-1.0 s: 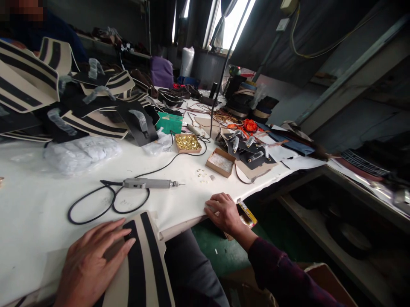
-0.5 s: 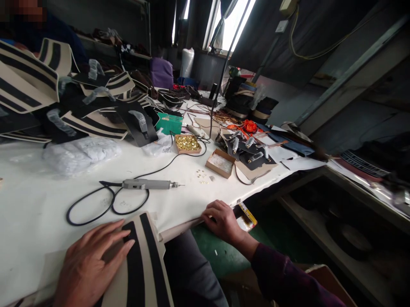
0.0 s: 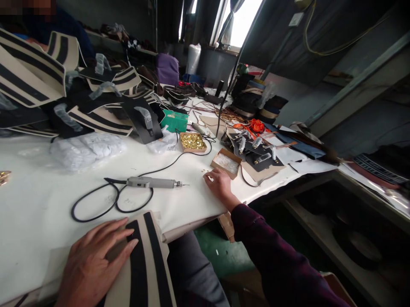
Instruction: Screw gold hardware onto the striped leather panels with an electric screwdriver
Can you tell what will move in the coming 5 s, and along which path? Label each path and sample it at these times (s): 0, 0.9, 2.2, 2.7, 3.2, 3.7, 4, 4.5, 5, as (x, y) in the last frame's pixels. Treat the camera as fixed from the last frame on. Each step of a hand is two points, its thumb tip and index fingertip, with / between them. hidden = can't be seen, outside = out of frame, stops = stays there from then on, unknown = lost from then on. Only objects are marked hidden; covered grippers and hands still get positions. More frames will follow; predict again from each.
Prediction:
right hand: (207, 176)/(205, 178) (206, 179)/(207, 184) (219, 159)/(220, 155) (223, 159)/(220, 158) (212, 167)/(210, 166) (211, 170)/(208, 168) stops

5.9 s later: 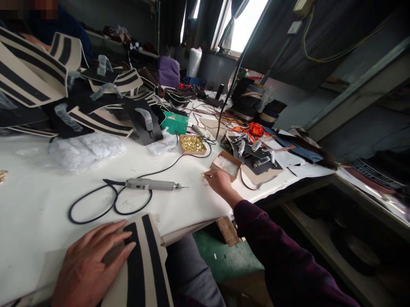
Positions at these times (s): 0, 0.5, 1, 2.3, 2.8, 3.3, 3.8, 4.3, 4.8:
beige and black striped leather panel: (135, 275) (134, 276) (135, 276) (135, 276) (134, 279) (134, 284) (134, 283) (137, 279) (139, 280)
right hand: (207, 176)/(205, 177) (206, 177)/(204, 180) (207, 177)/(205, 177) (201, 189)/(198, 191) (200, 215)/(198, 214) (201, 224)/(199, 224) (199, 221)/(197, 222) (142, 239)/(138, 244) (137, 238)/(135, 241)

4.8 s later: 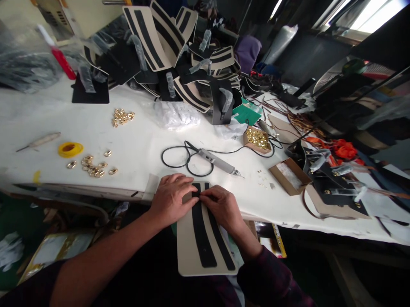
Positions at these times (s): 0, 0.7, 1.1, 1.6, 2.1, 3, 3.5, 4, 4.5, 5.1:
grey corded electric screwdriver: (218, 162) (218, 162) (218, 162) (218, 162) (218, 162) (219, 149) (231, 152) (220, 161) (220, 162) (220, 164)
right hand: (202, 196)/(201, 198) (198, 193)/(196, 195) (197, 193)/(199, 193) (196, 193)/(200, 193) (196, 192)/(199, 193) (220, 158)/(220, 154) (204, 158)/(208, 161) (193, 167)/(201, 179) (194, 168)/(200, 178) (193, 172)/(200, 182)

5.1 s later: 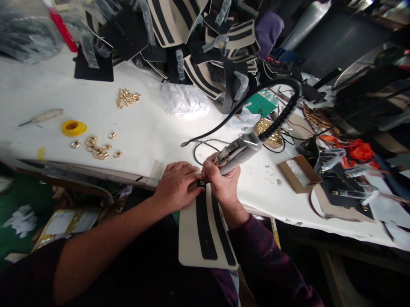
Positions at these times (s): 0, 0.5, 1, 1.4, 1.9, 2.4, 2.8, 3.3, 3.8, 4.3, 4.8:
beige and black striped leather panel: (202, 220) (202, 220) (201, 220) (201, 220) (203, 220) (203, 212) (208, 216) (210, 232) (220, 260) (214, 260) (207, 244)
grey corded electric screwdriver: (234, 154) (225, 154) (233, 154) (231, 157) (235, 155) (231, 130) (219, 146) (221, 151) stops
left hand: (202, 187)/(203, 178) (200, 185)/(204, 176) (202, 187)/(204, 179) (201, 185)/(203, 179) (202, 187)/(202, 180) (201, 188)/(202, 180) (201, 186)/(205, 167) (208, 202)/(205, 199) (191, 259)/(212, 292) (180, 245)/(195, 274) (183, 235)/(201, 241)
right hand: (203, 161)/(208, 172) (197, 163)/(205, 173) (203, 162)/(209, 173) (201, 167)/(208, 176) (204, 161)/(209, 171) (211, 143)/(215, 148) (219, 153)/(223, 142) (229, 232)/(228, 216) (242, 245)/(240, 240) (251, 247)/(251, 243) (248, 240)/(248, 237)

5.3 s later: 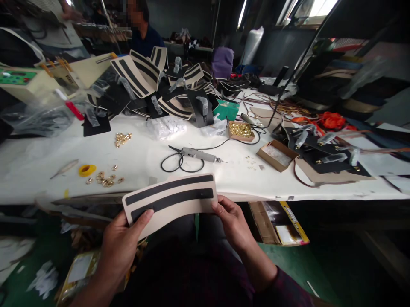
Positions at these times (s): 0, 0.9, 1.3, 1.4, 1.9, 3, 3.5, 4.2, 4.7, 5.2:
beige and black striped leather panel: (172, 201) (135, 228) (123, 228) (120, 232) (105, 234) (162, 241) (175, 241) (179, 237) (181, 237) (183, 216)
gold oval ring fitting: hidden hidden hidden hidden hidden (162, 221) (175, 223) (180, 219) (182, 223) hidden
left hand: (151, 209)/(145, 203) (140, 223)/(139, 220) (119, 230)/(118, 227) (115, 234)/(115, 230) (97, 242)/(97, 235) (156, 246)/(163, 232) (172, 252)/(174, 234) (174, 234)/(178, 230) (178, 235)/(183, 231) (186, 196)/(184, 195)
right hand: (213, 202)/(207, 200) (158, 225)/(136, 223) (121, 203)/(125, 203) (119, 189)/(122, 190) (121, 180)/(122, 181) (162, 219)/(160, 217) (178, 222)/(174, 224) (180, 222)/(182, 218) (185, 224)/(182, 225) (190, 197)/(191, 197)

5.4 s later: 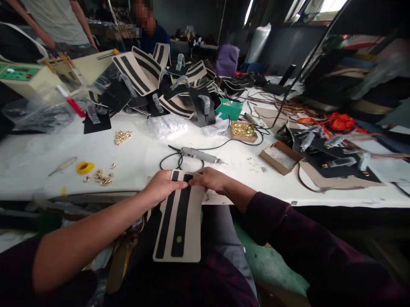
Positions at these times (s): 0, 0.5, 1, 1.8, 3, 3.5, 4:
beige and black striped leather panel: (180, 215) (179, 212) (180, 213) (183, 205) (179, 214) stops
small round gold fastener: (179, 240) (178, 232) (179, 232) hidden (176, 232) stops
right hand: (190, 184)/(192, 185) (189, 185)/(192, 184) (190, 186)/(193, 186) (192, 184)/(194, 177) (257, 179)/(257, 179) (255, 183)/(257, 184) (260, 185)/(258, 184)

